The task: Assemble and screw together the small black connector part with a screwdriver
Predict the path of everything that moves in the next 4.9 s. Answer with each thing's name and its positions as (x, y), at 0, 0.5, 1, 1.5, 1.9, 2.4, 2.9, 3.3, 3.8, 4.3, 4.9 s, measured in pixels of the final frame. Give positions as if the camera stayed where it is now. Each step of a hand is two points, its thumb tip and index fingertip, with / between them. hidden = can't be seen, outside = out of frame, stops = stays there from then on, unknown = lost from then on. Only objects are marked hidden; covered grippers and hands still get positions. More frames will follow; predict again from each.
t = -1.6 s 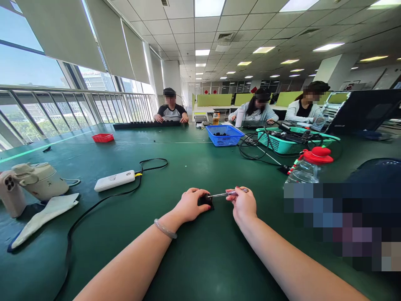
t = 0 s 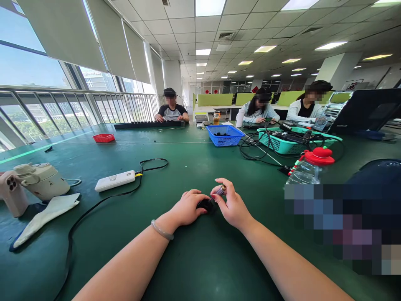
silver screwdriver: (219, 192) (225, 188) (223, 188) (224, 189) (219, 192) (209, 198) (219, 191) (241, 187) (237, 187) (232, 194) (231, 195)
black connector housing: (202, 204) (201, 202) (200, 202) (201, 201) (200, 202) (200, 202) (200, 200) (195, 195) hidden hidden hidden
square black connector base: (210, 206) (208, 203) (208, 204) (209, 203) (208, 203) (207, 202) (206, 201) (204, 204) (206, 202) (212, 210) (177, 212)
round black connector insert: hidden (217, 199) (217, 199) (217, 199) (217, 199) (217, 199) (217, 199) (217, 199) (217, 199) (217, 208) (183, 213)
left hand: (206, 212)/(211, 200) (208, 210)/(209, 198) (206, 209)/(208, 198) (207, 210)/(208, 195) (206, 211)/(208, 195) (207, 212)/(208, 200) (206, 206)/(210, 194) (194, 197)/(197, 192) (210, 205)/(209, 191) (220, 216)/(219, 207) (176, 213)/(180, 211)
right hand: (215, 194)/(215, 181) (224, 189)/(227, 178) (223, 188)/(226, 178) (221, 192)/(225, 179) (217, 194)/(220, 181) (212, 200)/(207, 191) (219, 193)/(221, 183) (240, 180)/(248, 173) (236, 179)/(245, 176) (231, 183)/(234, 178) (231, 183)/(233, 178)

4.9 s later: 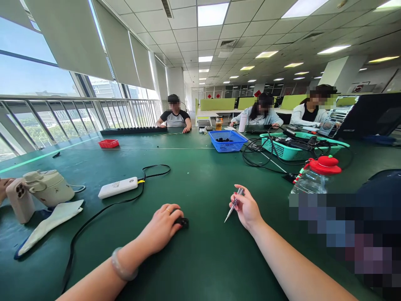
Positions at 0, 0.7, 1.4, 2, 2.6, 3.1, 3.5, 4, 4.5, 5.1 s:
silver screwdriver: (234, 205) (227, 200) stops
square black connector base: (179, 222) (121, 209) stops
round black connector insert: (185, 222) (128, 190) (123, 190) (116, 191) (107, 192) hidden hidden hidden (110, 198) (110, 196)
left hand: (178, 222)/(182, 220) (124, 191)/(125, 189) (127, 189)/(121, 188) (116, 192)/(119, 185) (108, 193)/(109, 186) unknown

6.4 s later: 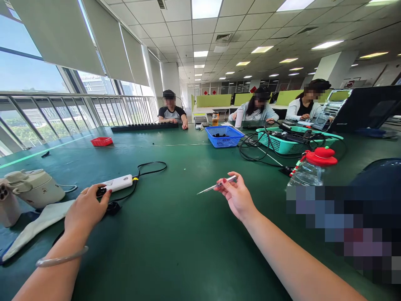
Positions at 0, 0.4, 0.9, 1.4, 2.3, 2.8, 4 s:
silver screwdriver: (218, 185) (227, 191) (227, 195) stops
round black connector insert: (101, 192) (101, 195) (106, 200) (109, 202) hidden hidden hidden
left hand: (108, 188)/(103, 187) (110, 188)/(107, 193) (112, 194)/(111, 199) (115, 198)/(113, 202) (117, 199)/(115, 198) (117, 200)/(115, 200) (109, 195)/(110, 195)

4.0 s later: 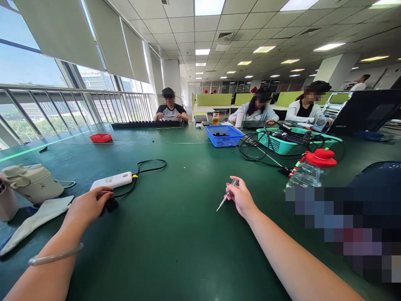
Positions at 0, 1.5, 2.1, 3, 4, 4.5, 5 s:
black connector housing: hidden hidden hidden (104, 209) (106, 196) hidden hidden
left hand: (109, 192)/(110, 192) (121, 192)/(115, 198) (117, 195)/(116, 196) (106, 210)/(100, 215) (105, 190)/(108, 185) unknown

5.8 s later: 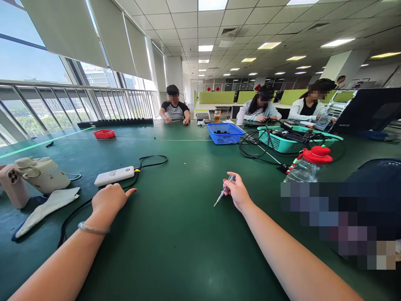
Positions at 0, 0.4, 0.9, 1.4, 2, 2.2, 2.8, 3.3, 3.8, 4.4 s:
silver screwdriver: (224, 191) (224, 191) (224, 191) (224, 192) (224, 191) (223, 192) (223, 192) (223, 191) (231, 180) (225, 179)
black connector housing: hidden (115, 191) hidden hidden hidden (117, 196) (115, 195) (143, 189) (206, 197) (199, 196)
square black connector base: hidden hidden hidden hidden hidden hidden hidden (148, 189) (209, 200) (206, 200)
left hand: (135, 188)/(118, 195) (128, 194)/(114, 186) (133, 189)/(113, 192) (131, 186)/(112, 193) (130, 197)/(119, 193) (129, 198)/(119, 191) (128, 190)/(115, 200) (150, 191)/(146, 189) (207, 203)/(210, 195) (205, 205)/(206, 191)
right hand: (223, 179)/(227, 174) (223, 180)/(227, 174) (222, 180)/(227, 175) (222, 180)/(226, 175) (223, 180)/(226, 175) (222, 181)/(226, 175) (222, 180)/(226, 174) (223, 178)/(227, 174) (231, 172)/(241, 163) (225, 175)/(238, 165)

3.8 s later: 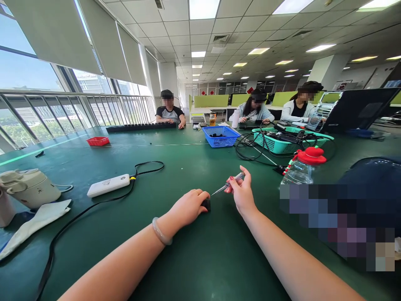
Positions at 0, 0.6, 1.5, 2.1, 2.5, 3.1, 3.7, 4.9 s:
silver screwdriver: (229, 184) (223, 184) (215, 190) (216, 188) (215, 190) (216, 188) (218, 189) (215, 191)
right hand: (228, 176)/(238, 166) (223, 180)/(235, 168) (214, 193)/(215, 177) (218, 189)/(219, 174) (219, 190)/(218, 175) (219, 190)/(218, 175) (220, 188)/(222, 175) (219, 191)/(215, 178)

